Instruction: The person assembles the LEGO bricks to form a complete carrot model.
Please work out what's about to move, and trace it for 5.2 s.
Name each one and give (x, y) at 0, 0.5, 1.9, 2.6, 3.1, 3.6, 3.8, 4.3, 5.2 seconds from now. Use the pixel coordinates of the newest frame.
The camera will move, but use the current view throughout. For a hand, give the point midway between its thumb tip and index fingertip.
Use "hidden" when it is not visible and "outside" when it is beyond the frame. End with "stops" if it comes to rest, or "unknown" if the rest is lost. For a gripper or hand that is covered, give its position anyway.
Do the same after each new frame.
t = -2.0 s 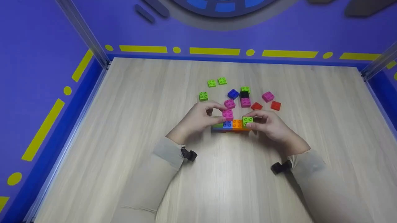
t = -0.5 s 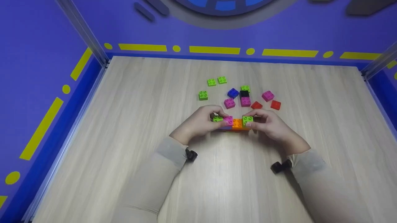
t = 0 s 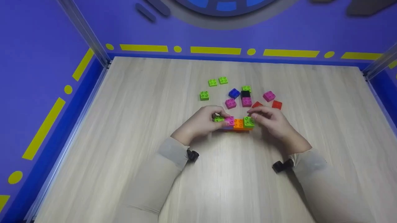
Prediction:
pink square brick: (269, 96) (268, 96) (263, 97) (244, 113) (240, 118) stops
right hand: (251, 116) (272, 101) (265, 100) (248, 115) (244, 120) (243, 122) (242, 123) stops

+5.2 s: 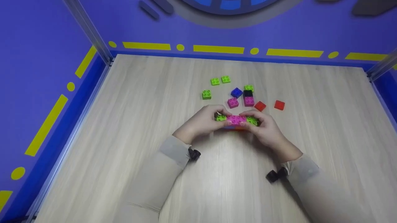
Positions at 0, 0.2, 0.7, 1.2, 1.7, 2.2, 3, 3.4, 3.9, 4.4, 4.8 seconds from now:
lime green square brick: (207, 95) (207, 95) (207, 95) (206, 94) (207, 95) (211, 95) (226, 112) (227, 116) stops
left hand: (233, 122) (233, 122) (219, 103) (209, 94) (208, 97) (212, 98) (229, 114) (229, 119) stops

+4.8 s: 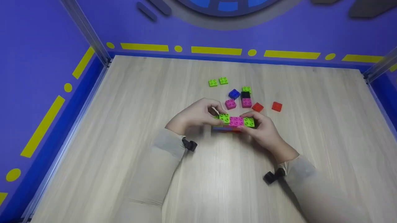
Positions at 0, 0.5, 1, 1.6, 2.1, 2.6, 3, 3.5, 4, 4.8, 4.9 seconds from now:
pink square brick: (246, 103) (246, 103) (246, 103) (248, 106) (252, 104) (246, 115) (246, 118) stops
right hand: (241, 124) (248, 116) (256, 106) (251, 109) (253, 106) (248, 117) (246, 120) (245, 121) stops

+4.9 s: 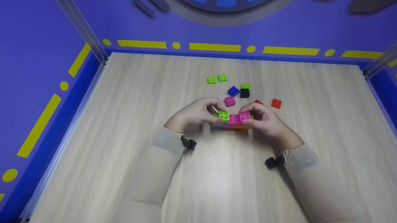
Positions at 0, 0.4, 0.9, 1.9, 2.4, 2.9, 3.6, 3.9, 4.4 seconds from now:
pink square brick: (230, 101) (230, 101) (230, 101) (230, 100) (230, 101) (230, 98) (234, 107) (235, 112) (234, 116)
left hand: (225, 120) (226, 120) (225, 119) (231, 104) (231, 104) (230, 101) (235, 111) (235, 115) (233, 118)

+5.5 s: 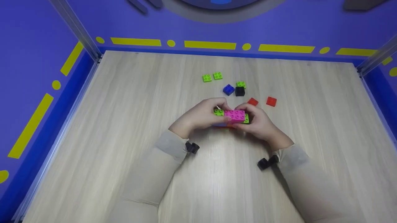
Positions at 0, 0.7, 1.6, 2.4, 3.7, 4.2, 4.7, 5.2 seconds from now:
blue square brick: (229, 90) (229, 90) (229, 90) (229, 90) (222, 87) (217, 92) (222, 103) (224, 111)
left hand: (233, 119) (232, 119) (232, 119) (227, 92) (224, 88) (220, 94) (226, 106) (228, 115)

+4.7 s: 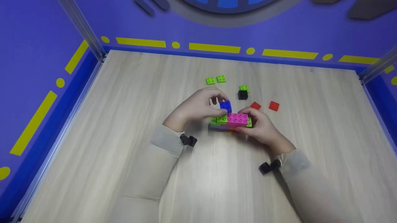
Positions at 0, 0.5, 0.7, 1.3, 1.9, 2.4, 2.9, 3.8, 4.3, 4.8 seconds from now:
blue square brick: (226, 107) (228, 114) stops
black square brick: (243, 95) (243, 95) (243, 95) (243, 95) (243, 95) (243, 95) (242, 96) (244, 100) (240, 111) (238, 115)
left hand: (229, 109) (231, 118) stops
right hand: (238, 124) (239, 124) (238, 124) (240, 122) (257, 89) (249, 90) (248, 99) (248, 103) (244, 114) (240, 119)

